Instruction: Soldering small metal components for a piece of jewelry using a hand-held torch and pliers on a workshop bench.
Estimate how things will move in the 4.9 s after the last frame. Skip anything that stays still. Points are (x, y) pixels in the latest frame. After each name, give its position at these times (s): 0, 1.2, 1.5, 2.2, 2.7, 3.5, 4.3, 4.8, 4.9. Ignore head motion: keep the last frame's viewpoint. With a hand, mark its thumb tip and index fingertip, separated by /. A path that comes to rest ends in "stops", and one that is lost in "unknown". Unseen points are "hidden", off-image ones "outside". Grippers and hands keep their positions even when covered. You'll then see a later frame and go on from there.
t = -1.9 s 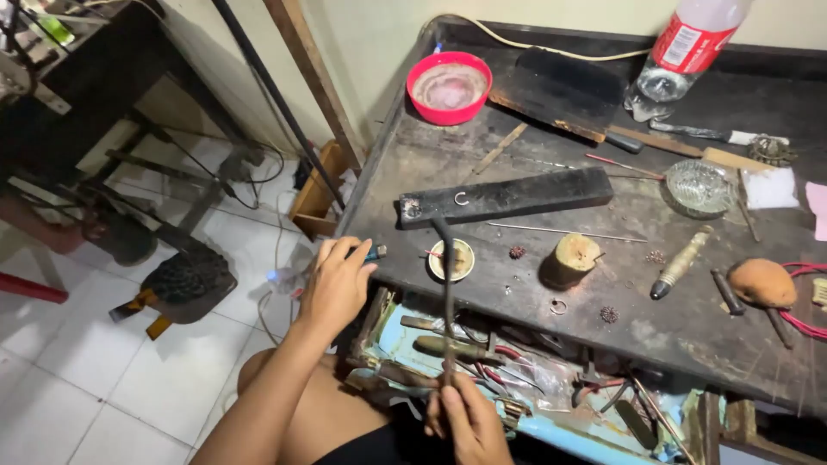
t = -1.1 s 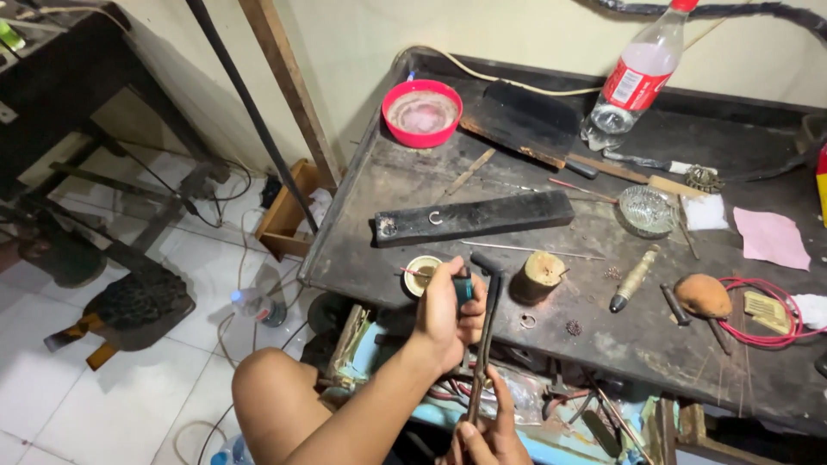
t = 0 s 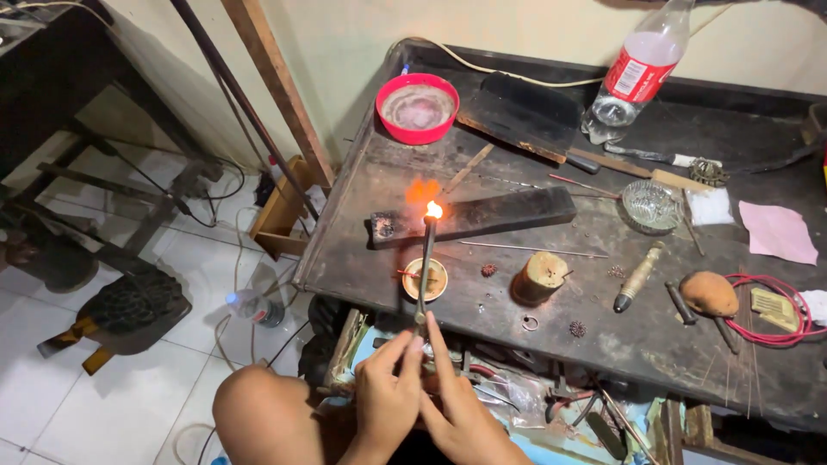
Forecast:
hand-held gas torch: (421, 300) (394, 297) stops
left hand: (417, 341)/(420, 350) (392, 335)/(386, 313) stops
right hand: (410, 389)/(430, 313) (509, 368)/(503, 356) (512, 366)/(507, 353) (514, 367)/(508, 355) (514, 368)/(508, 356) (511, 365)/(505, 355) (513, 365)/(508, 352) stops

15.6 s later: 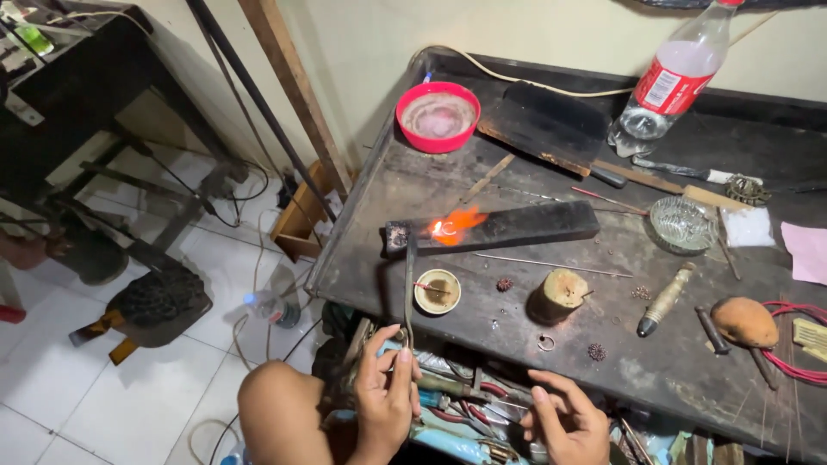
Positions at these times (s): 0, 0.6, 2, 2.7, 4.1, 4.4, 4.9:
hand-held gas torch: (408, 313) (406, 314) (401, 313) (404, 311) (295, 276) (238, 178) (318, 220)
left hand: (404, 355)/(400, 329) (403, 354)/(400, 331) (400, 349)/(394, 328) (401, 349)/(396, 325) (316, 311)/(300, 289) (239, 195)/(235, 157) (316, 216)/(331, 216)
right hand: (538, 389)/(530, 375) (538, 391)/(531, 376) (537, 392)/(530, 376) (534, 388)/(526, 372) (484, 432)/(486, 398) (488, 446)/(469, 432) (467, 456)/(466, 426)

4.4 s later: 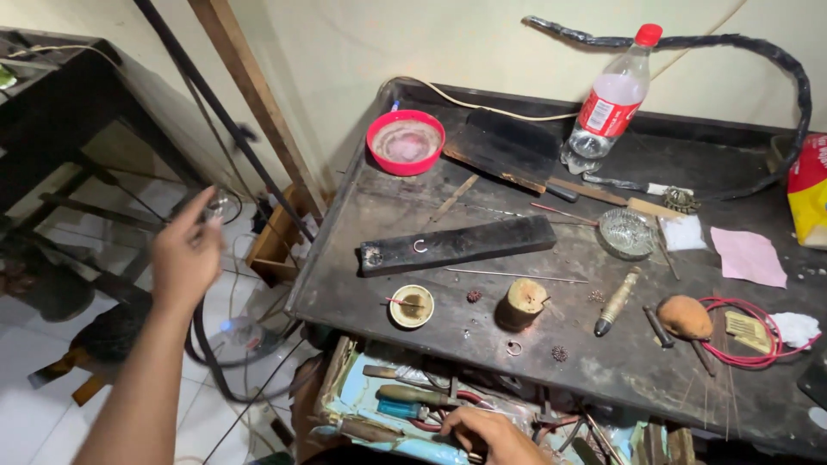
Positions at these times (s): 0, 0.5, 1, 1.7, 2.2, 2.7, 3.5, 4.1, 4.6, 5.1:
hand-held gas torch: (216, 207) (294, 243) hidden hidden hidden hidden hidden hidden hidden hidden
open silver ring: (420, 247) (420, 247) (420, 247) (420, 247) (420, 247) (420, 247) (416, 226) (405, 149) hidden hidden
metal tweezers: hidden hidden hidden hidden hidden hidden (403, 232) (398, 148) (401, 149) (430, 200)
blue-lined tool drawer: (472, 411) (472, 411) (486, 412) (491, 426) (489, 434) (515, 409) stops
left hand: (217, 223)/(212, 188) (292, 239)/(307, 238) (302, 248)/(304, 245) outside/(483, 434) (480, 460)/outside (404, 263)/(407, 280) (393, 226)/(388, 234) (386, 141)/(385, 139) (391, 147)/(379, 139) (385, 128)/(384, 124)
right hand: (463, 449)/(445, 437) (442, 457)/(442, 430) (461, 438)/(453, 428) (527, 435)/(527, 440) outside (513, 384)/(521, 355) (515, 383)/(517, 373) (517, 391)/(518, 383) (512, 389)/(513, 379) (510, 396)/(512, 385)

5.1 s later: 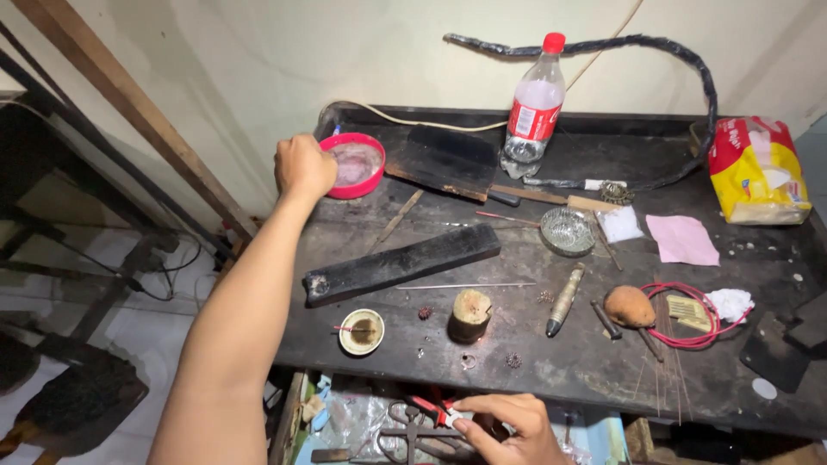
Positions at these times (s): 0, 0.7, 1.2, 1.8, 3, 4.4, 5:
open silver ring: hidden (467, 360) (483, 387) (464, 366) hidden (496, 340) (495, 345)
metal tweezers: (367, 226) (441, 366) (401, 422) hidden hidden hidden hidden
red and black combination pliers: (437, 411) (437, 411) (437, 411) (437, 411) (428, 431) (438, 381) (479, 417)
left hand: (316, 158)/(316, 154) (430, 372)/(424, 384) (395, 427)/(394, 421) (387, 453)/(424, 418) (421, 448)/(421, 428) (443, 404)/(447, 362) (477, 449)/(491, 398)
right hand: (455, 420)/(456, 408) (473, 399)/(484, 350) (487, 392)/(493, 386) (470, 376)/(471, 369) (506, 360)/(501, 326) (501, 355)/(499, 322) (509, 356)/(501, 320)

